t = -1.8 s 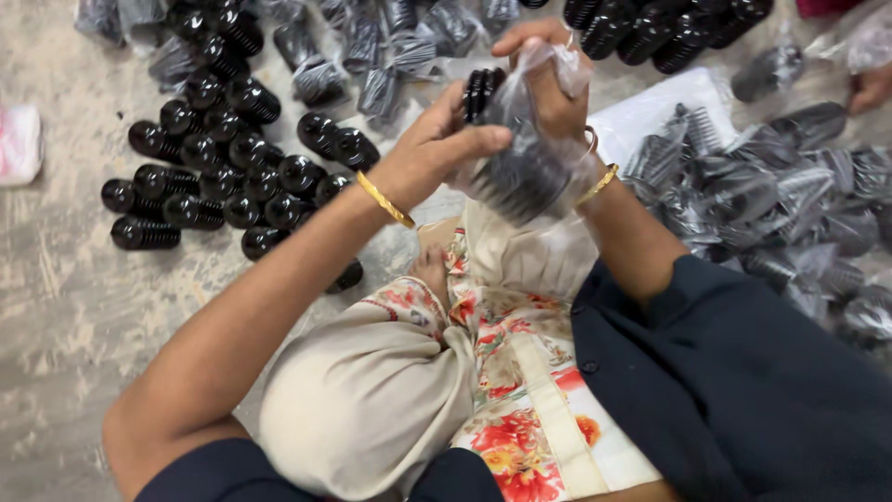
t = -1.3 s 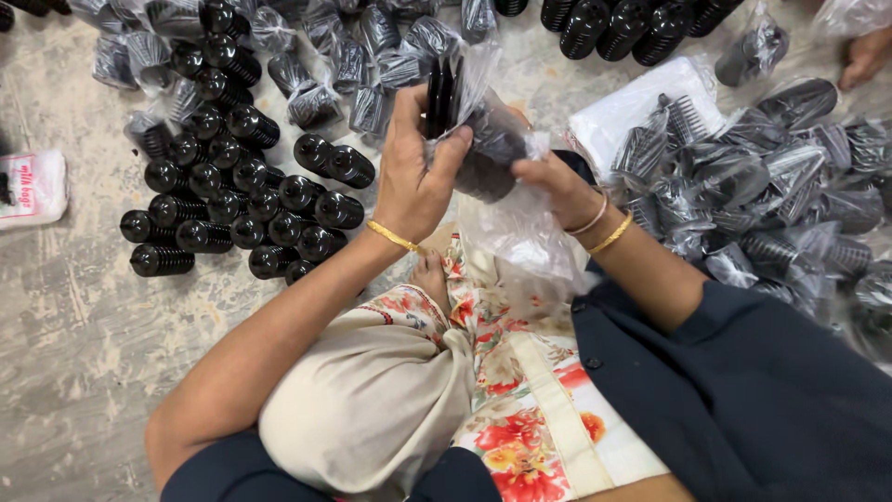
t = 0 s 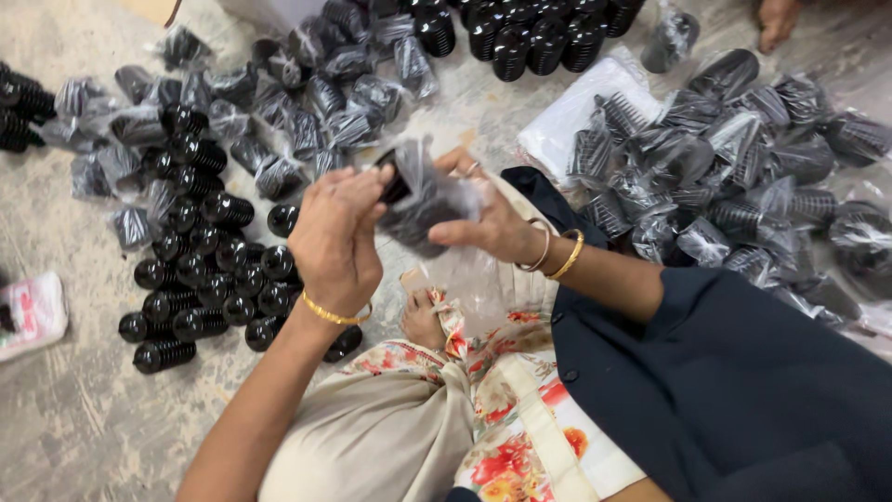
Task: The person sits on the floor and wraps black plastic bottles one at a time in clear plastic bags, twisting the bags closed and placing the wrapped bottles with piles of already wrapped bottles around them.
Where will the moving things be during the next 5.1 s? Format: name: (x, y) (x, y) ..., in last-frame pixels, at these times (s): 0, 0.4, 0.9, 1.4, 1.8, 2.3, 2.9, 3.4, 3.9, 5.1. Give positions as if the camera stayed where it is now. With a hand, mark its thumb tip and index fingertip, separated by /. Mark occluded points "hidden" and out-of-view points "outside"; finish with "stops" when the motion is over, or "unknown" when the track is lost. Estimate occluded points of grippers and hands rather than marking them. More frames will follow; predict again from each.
black ribbed plastic bottle: (418, 202) (440, 256) (445, 259) (436, 266) (432, 263) (423, 232) (416, 200) (420, 194) (425, 187) (409, 187)
clear plastic bag: (426, 199) (445, 246) (442, 248) (431, 253) (429, 253) (418, 221) (417, 194) (449, 204) (426, 192) (413, 191)
bunch of spare clear plastic bags: (477, 286) (487, 288) (503, 283) (492, 204) (482, 129) (519, 91) (527, 220) (520, 264) (496, 167) (514, 152)
left hand: (377, 195)/(379, 189) (393, 220)/(403, 212) (411, 236)/(406, 230) (391, 280)/(396, 258) (368, 293)/(368, 287) (376, 235)/(366, 209) (359, 238)/(370, 213) (439, 256)/(444, 240) (401, 224)/(419, 210) (414, 217)/(406, 209)
right hand: (435, 229)/(427, 164) (444, 194)/(444, 197) (420, 194)/(423, 205) (433, 240)/(448, 224) (448, 256)/(478, 220) (458, 211)/(439, 187) (452, 150)/(457, 173) (438, 215)/(435, 218) (450, 238)/(432, 226) (424, 196)/(433, 167)

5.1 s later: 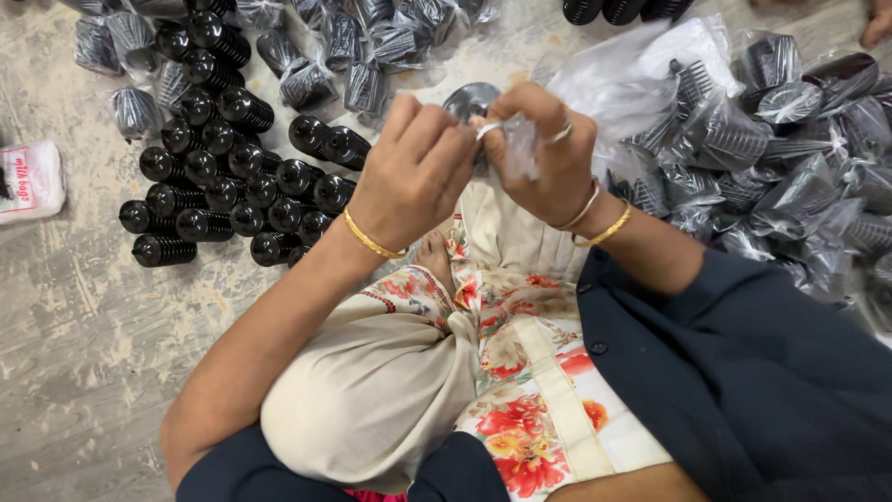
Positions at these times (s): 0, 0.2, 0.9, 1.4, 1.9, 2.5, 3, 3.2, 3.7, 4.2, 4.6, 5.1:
black ribbed plastic bottle: (474, 114) (464, 154) (469, 156) (466, 120) (462, 125) (465, 150) (510, 103) (506, 132) (538, 124) (554, 137) (557, 133) (553, 140)
clear plastic bag: (477, 120) (467, 148) (472, 149) (471, 126) (475, 146) (468, 147) (513, 101) (509, 130) (543, 121) (559, 132) (562, 126) (558, 135)
bunch of spare clear plastic bags: (599, 98) (555, 200) (548, 200) (612, 96) (581, 84) (532, 160) (552, 160) (546, 179) (576, 160) (598, 161) (600, 158) (598, 168)
left hand: (471, 150)/(467, 138) (455, 153)/(453, 140) (451, 172)/(463, 141) (443, 164)/(459, 140) (462, 165)/(460, 152) (468, 173)/(474, 164) unknown
right hand: (484, 129)/(508, 96) (493, 140)/(492, 89) (496, 142)/(500, 136) (518, 128)/(507, 108) (487, 147)/(482, 127) (481, 144)/(484, 137) (536, 75)/(537, 77) (531, 97)/(535, 102) (574, 96)/(575, 98) (617, 103)/(632, 108) (616, 100)/(624, 108) (620, 109)/(616, 106)

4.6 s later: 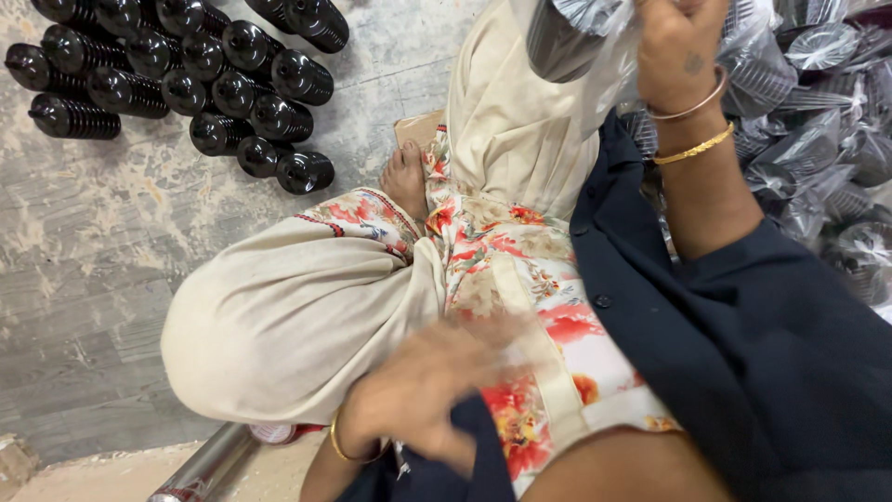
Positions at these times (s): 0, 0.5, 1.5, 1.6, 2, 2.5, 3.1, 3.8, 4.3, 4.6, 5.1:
black ribbed plastic bottle: (569, 33) (562, 43) (386, 206) (389, 212) (402, 165) (414, 150) (421, 211) (439, 248) (438, 246) (446, 255) (456, 255)
clear plastic bag: (577, 25) (569, 38) (398, 212) (401, 218) (412, 182) (422, 151) (426, 210) (443, 247) (439, 240) (446, 249) (458, 249)
bunch of spare clear plastic bags: (610, 72) (604, 86) (464, 230) (460, 232) (468, 182) (502, 187) (493, 205) (500, 239) (508, 235) (503, 179) (509, 221)
left hand: (480, 467)/(531, 362) (361, 349)/(325, 301) (433, 248)/(423, 233) (424, 251)/(421, 236) (385, 257)/(382, 256) (484, 259)/(481, 223) (403, 270)/(402, 248) (434, 242)/(431, 226) (423, 234)/(422, 222) (431, 228)/(426, 219) (441, 260)/(441, 238)
right hand: outside/(651, 11) (645, 14)/(642, 9) (415, 189)/(421, 186) (412, 197)/(421, 193) (455, 127)/(452, 141) (452, 114)/(470, 132) (442, 170)/(461, 170) (441, 210)/(444, 200) (447, 221)/(447, 215) (449, 233)/(450, 225) (472, 246)/(452, 166)

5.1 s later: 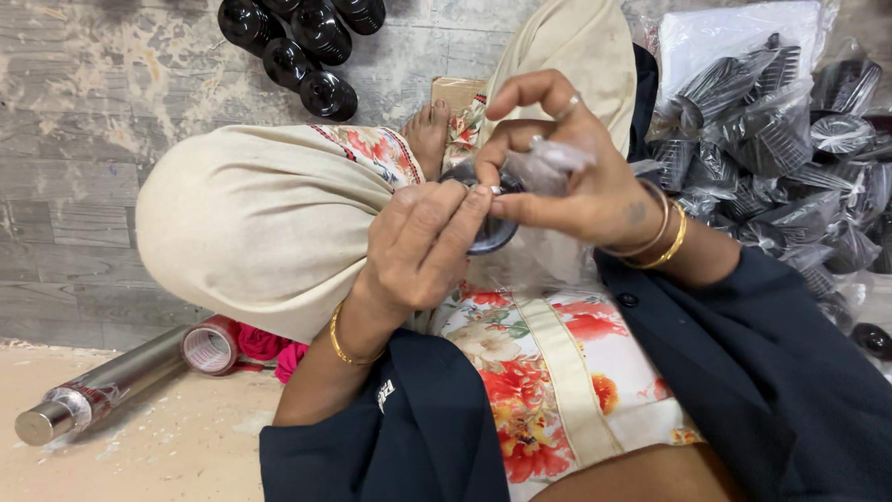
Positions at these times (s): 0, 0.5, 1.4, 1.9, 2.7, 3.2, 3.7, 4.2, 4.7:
black ribbed plastic bottle: (481, 209) (464, 176) (482, 182) hidden hidden hidden hidden hidden hidden
clear plastic bag: (485, 204) (464, 188) (482, 173) hidden hidden hidden hidden hidden hidden
clear plastic bag: (527, 268) (527, 268) (527, 268) (527, 268) (465, 190) outside outside outside outside
bunch of spare clear plastic bags: (546, 188) (558, 124) (573, 77) (583, 111) (594, 144) (601, 32) (549, 109) (479, 132) (490, 114)
left hand: (462, 212)/(475, 184) (466, 214)/(461, 207) (441, 199)/(445, 184) (328, 377)/(304, 375) (165, 423)/(152, 398) (427, 41)/(419, 25) (371, 28)/(370, 22) outside (433, 40)/(416, 32)
right hand: (499, 205)/(505, 114) (490, 201)/(506, 162) (506, 149)/(517, 145) unknown

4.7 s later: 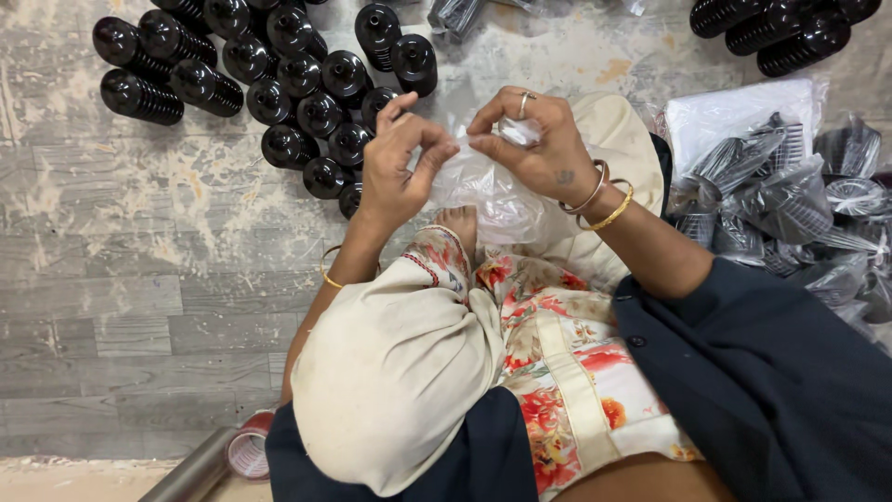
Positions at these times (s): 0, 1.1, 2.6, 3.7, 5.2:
black ribbed plastic bottle: (351, 199) (351, 199) hidden (388, 208) (552, 260)
clear plastic bag: (474, 179) (468, 173) (439, 206) (388, 201) (756, 318)
bunch of spare clear plastic bags: (513, 202) (503, 206) (490, 217) (484, 219) (593, 159)
left hand: (459, 146)/(444, 140) (442, 167)/(431, 147) (338, 186)/(392, 185) (376, 210)/(372, 205) (480, 230)/(497, 221)
right hand: (474, 142)/(479, 135) (474, 120)/(481, 138) (444, 157)/(447, 174) (402, 182)/(407, 176) (602, 263)/(596, 245)

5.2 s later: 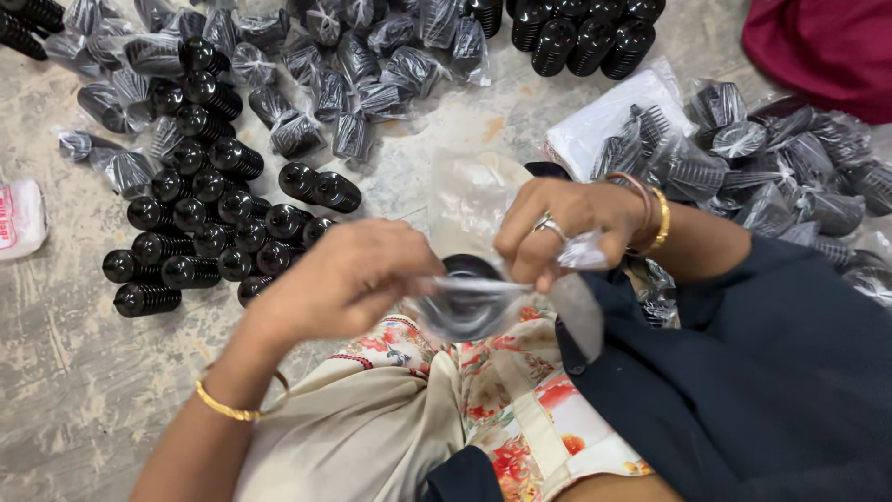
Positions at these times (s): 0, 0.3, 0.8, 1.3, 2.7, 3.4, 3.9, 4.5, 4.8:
black ribbed plastic bottle: (463, 297) (474, 254) (438, 217) (444, 211) (438, 160) (414, 176) (435, 155) (424, 181) (420, 191)
clear plastic bag: (467, 290) (477, 248) (442, 214) (464, 210) (442, 165) (419, 178) (441, 161) (464, 184) (433, 186)
bunch of spare clear plastic bags: (481, 202) (573, 74) (581, 105) (527, 281) (580, 122) (517, 230) (591, 91) (520, 237) (529, 190)
left hand: (415, 295)/(424, 282) (409, 290)/(419, 269) (374, 222)/(385, 198) (461, 291)/(479, 258) (424, 210)/(436, 191) (425, 217)/(429, 190) (420, 206)/(429, 174) (460, 245)/(460, 228) (460, 243)/(462, 228)
right hand: (530, 281)/(518, 268) (493, 230)/(513, 208) (513, 190)/(483, 185) (470, 187)/(463, 197) (452, 184)/(461, 167) (458, 191)/(434, 149) (477, 156)/(473, 143) (460, 185)/(457, 181) (456, 170)/(462, 174)

